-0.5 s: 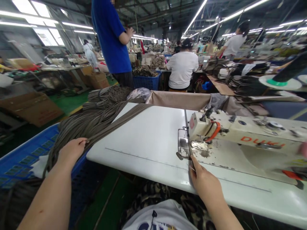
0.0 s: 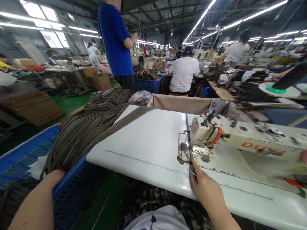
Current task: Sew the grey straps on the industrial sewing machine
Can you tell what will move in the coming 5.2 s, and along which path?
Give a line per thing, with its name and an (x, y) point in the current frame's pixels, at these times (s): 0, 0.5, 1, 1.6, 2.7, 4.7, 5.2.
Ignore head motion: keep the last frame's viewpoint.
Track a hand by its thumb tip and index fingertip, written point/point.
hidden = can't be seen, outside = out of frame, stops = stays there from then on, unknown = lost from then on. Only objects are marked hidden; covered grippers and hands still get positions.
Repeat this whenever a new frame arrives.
grey strap: (190, 149) (191, 152) (192, 163) (193, 181) (192, 164) (190, 126) (189, 122)
small thread snips: (192, 172) (192, 173) (193, 179) hidden hidden hidden hidden
right hand: (193, 170)/(193, 160) (193, 172)/(193, 161) (195, 180)/(194, 165) outside unknown

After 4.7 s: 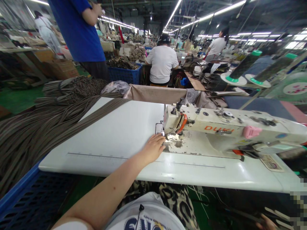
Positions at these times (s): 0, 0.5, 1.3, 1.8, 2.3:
grey strap: (165, 115) (165, 112) (154, 117) (148, 120) (153, 127)
grey strap: hidden hidden (235, 215) (231, 211) (232, 207)
left hand: (163, 145)/(166, 139) (164, 131)/(169, 128) (161, 134)/(163, 134) (160, 138)/(162, 138) (167, 148)/(166, 146)

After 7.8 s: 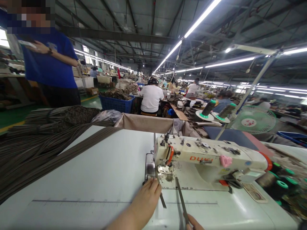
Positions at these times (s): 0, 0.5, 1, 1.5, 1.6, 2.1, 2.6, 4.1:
grey strap: (156, 167) (154, 151) (153, 143) (153, 142) (153, 141) (154, 141) (153, 141) (133, 152)
grey strap: hidden hidden hidden (180, 213) (179, 214) (163, 208) (159, 198) (157, 179)
left hand: (154, 191)/(161, 185) (159, 192)/(161, 186) (152, 184)/(158, 177) (151, 180)/(158, 176) (151, 179)/(157, 176) (153, 161)/(156, 155) (154, 157)/(155, 150) (140, 168)/(137, 169)

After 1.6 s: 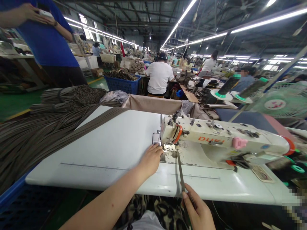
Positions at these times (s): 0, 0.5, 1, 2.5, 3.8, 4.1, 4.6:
grey strap: (161, 122) (161, 122) (161, 122) (141, 131) (103, 135) (43, 147) hidden
grey strap: (183, 184) (168, 179) (165, 171) (164, 156) (163, 152) stops
small thread snips: hidden hidden hidden (154, 163) (163, 175) stops
left hand: (158, 155)/(164, 153) (160, 140)/(163, 135) (161, 137)/(162, 131) (147, 146)/(144, 146) (80, 149)/(83, 145) (9, 165)/(14, 165) (1, 187)/outside
right hand: (183, 193)/(181, 184) (171, 189)/(169, 176) (168, 180)/(166, 171) (155, 157)/(151, 164) (166, 174)/(164, 161) stops

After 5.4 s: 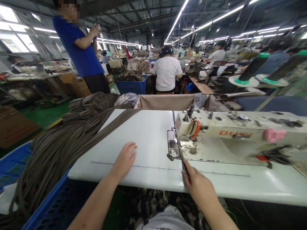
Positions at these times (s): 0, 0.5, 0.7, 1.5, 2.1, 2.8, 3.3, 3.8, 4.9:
grey strap: (180, 152) (183, 161) (185, 170) (182, 160) (178, 143) (174, 123) (174, 120) (173, 120) (162, 127)
small thread snips: (185, 174) (189, 172) (191, 172) (197, 170) stops
left hand: (134, 151)/(136, 147) (177, 161)/(182, 155) (181, 164)/(182, 154) (184, 165)/(181, 153) (182, 164)/(182, 154) (181, 159)/(181, 150) (177, 152)/(180, 147) (177, 138)/(181, 136) (173, 148)/(175, 147)
right hand: (186, 171)/(184, 159) (186, 175)/(184, 162) (190, 169)/(189, 159) (197, 169)/(193, 161) stops

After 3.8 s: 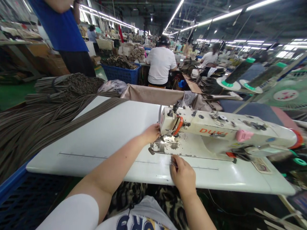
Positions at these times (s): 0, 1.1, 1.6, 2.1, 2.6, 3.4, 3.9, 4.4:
grey strap: (160, 114) (148, 120) (149, 127) (138, 144) (124, 150) (133, 136) (158, 167) (158, 166)
small thread snips: (175, 163) (174, 162) (174, 162) (183, 166) (238, 205) hidden hidden hidden
left hand: (161, 132)/(166, 130) (156, 141)/(158, 141) (160, 147)/(161, 147) (158, 157)/(162, 148) (163, 159)/(165, 153) (164, 162)/(166, 155) (162, 159)/(163, 153) (162, 158)/(163, 153)
right hand: (176, 164)/(173, 156) (176, 163)/(172, 157) (176, 164)/(173, 157) (181, 165)/(177, 160) (236, 195)/(222, 191) outside outside (234, 219)/(233, 225)

